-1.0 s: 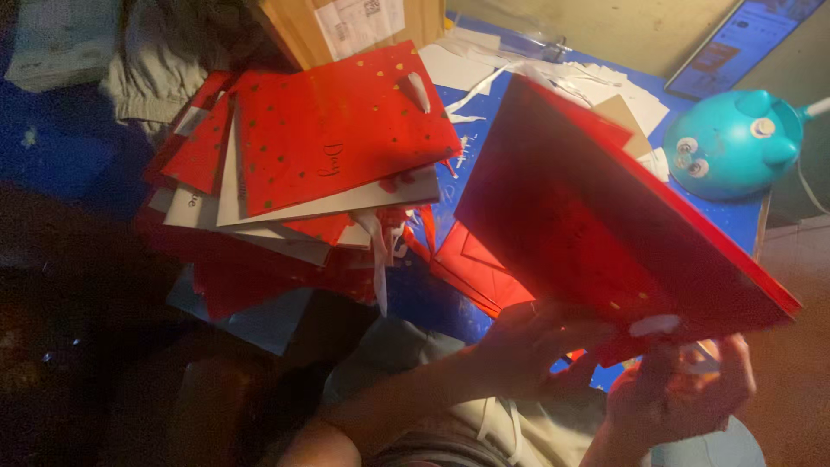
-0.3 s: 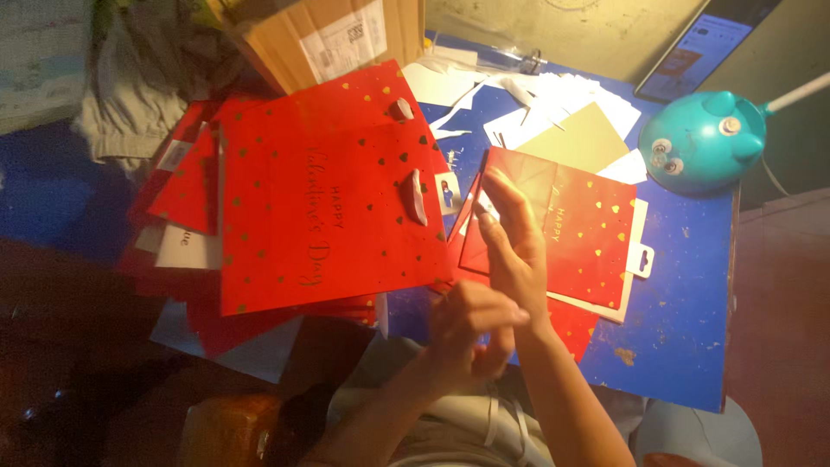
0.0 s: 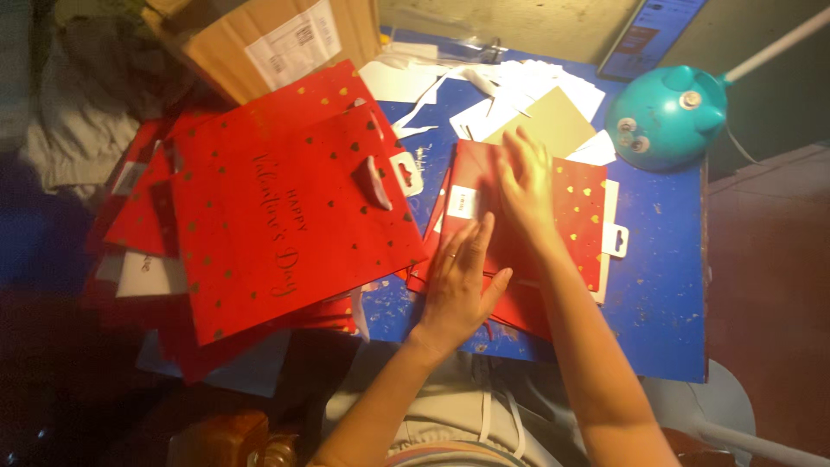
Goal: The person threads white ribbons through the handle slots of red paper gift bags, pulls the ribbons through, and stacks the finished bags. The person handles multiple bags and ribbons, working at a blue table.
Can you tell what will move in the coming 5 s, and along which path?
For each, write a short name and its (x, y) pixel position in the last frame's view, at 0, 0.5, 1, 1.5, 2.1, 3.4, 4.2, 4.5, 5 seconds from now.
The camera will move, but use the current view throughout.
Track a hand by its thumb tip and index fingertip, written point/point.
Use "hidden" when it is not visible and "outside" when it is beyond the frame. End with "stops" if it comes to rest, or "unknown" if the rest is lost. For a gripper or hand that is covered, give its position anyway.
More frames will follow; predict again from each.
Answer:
small red gift bag with gold hearts: (523, 218) (503, 222) (473, 238) (446, 255) (433, 258) (443, 252) stops
white ribbon: (454, 73) (454, 73) (464, 92) (557, 182) (550, 209) (613, 257) (602, 289) stops
left hand: (507, 272)/(489, 219) (493, 291)/(484, 245) (462, 309)/(448, 266) (495, 314)/(478, 259) (496, 311)/(486, 271) (500, 295)/(488, 292) (493, 305)/(494, 289) (502, 315)/(497, 288) (505, 318)/(501, 283)
right hand: (499, 153)/(506, 125) (536, 116)/(541, 114) (510, 133)/(519, 132) (635, 250)/(641, 237) (623, 272)/(625, 257) (587, 287)/(581, 274) (512, 298)/(513, 292) stops

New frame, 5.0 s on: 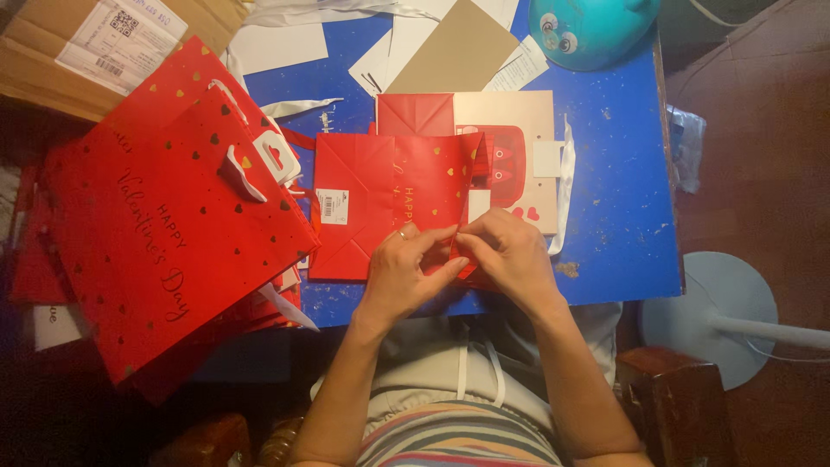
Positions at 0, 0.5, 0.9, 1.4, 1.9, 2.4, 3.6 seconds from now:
white ribbon: (565, 208) (564, 215) (564, 231) (561, 232) (557, 224) (463, 225) (448, 223)
left hand: (462, 262)/(453, 227) (456, 237)/(450, 232) (451, 234)/(430, 201) (454, 232)/(452, 225) (463, 238)/(461, 219) (462, 235)/(454, 211) (441, 223)/(436, 207)
right hand: (464, 240)/(466, 233) (471, 238)/(470, 229) (474, 241)/(469, 230) (473, 241)/(470, 228) (481, 237)/(479, 226) (481, 237)/(478, 227) (487, 239)/(486, 230)

